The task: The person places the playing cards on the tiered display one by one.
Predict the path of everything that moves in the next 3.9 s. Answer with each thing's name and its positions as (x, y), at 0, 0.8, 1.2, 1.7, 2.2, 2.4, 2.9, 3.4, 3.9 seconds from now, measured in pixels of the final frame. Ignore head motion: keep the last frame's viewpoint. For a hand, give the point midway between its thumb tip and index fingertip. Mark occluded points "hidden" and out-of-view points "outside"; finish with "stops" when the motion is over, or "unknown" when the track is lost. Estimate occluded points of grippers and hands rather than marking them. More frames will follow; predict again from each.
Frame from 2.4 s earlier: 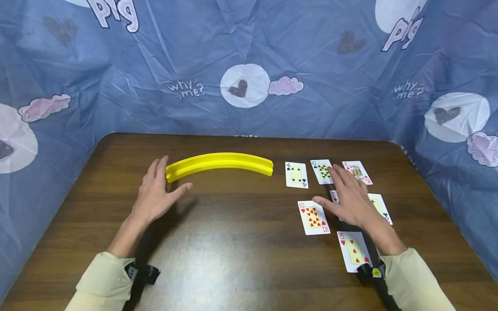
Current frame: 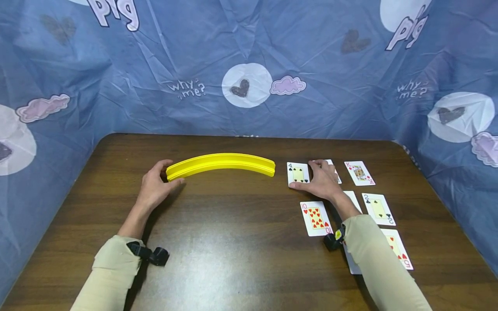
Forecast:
four of spades playing card: (298, 175) (298, 175) (298, 175) (297, 175) (298, 174) (299, 173) (300, 168) (302, 166) (293, 153)

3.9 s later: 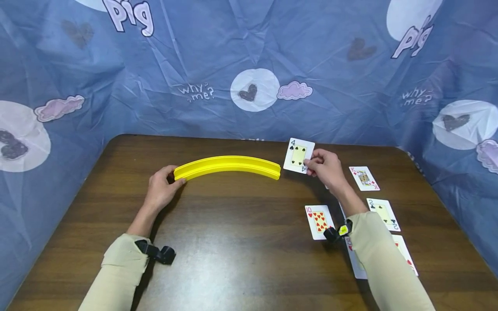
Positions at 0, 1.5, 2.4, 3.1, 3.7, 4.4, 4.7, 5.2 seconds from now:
four of spades playing card: (299, 156) (220, 148) (193, 151) (188, 152) (189, 150) (187, 155) stops
right hand: (301, 160) (227, 150) (201, 151) (196, 151) (196, 150) (196, 154) stops

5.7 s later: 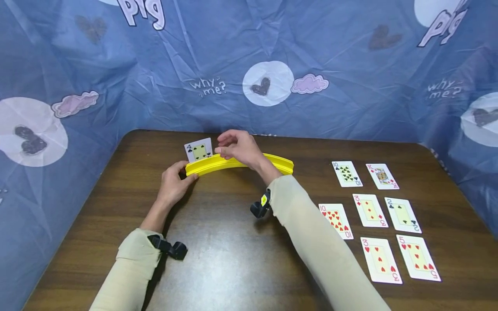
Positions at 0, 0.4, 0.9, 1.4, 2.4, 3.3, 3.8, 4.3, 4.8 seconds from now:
right hand: (216, 147) (234, 140) (262, 141) (286, 143) (325, 150) (338, 162) (339, 165) (340, 168) (339, 169)

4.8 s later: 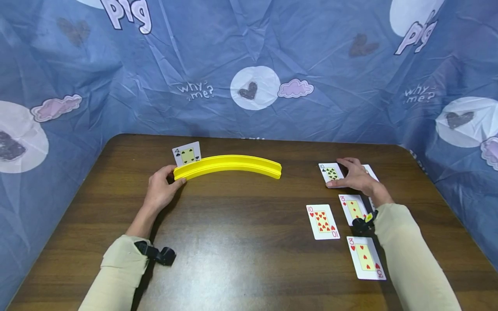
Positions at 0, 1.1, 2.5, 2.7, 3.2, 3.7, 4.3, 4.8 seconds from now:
ten of clubs playing card: (332, 175) (332, 174) (335, 173) (335, 173) (335, 173) (336, 170) (334, 166) (325, 155)
right hand: (325, 171) (325, 172) (329, 168) (331, 167) (335, 165) (336, 163) (336, 159) (328, 152)

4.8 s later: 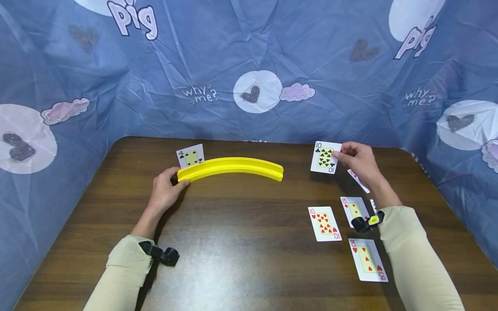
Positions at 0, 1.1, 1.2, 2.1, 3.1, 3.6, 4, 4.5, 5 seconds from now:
ten of clubs playing card: (326, 157) (279, 150) (274, 150) (237, 154) (201, 162) (195, 165) stops
right hand: (329, 154) (284, 146) (279, 146) (244, 150) (209, 156) (202, 159) stops

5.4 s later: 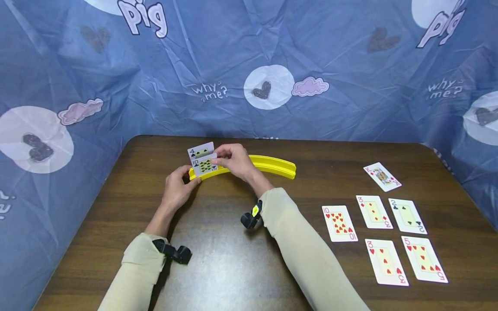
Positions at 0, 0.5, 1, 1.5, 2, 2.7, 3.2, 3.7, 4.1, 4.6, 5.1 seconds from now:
right hand: (212, 159) (211, 160) (213, 159) (223, 155) (241, 147) (283, 141) (313, 140) (343, 143) (358, 148) (368, 157) (371, 166)

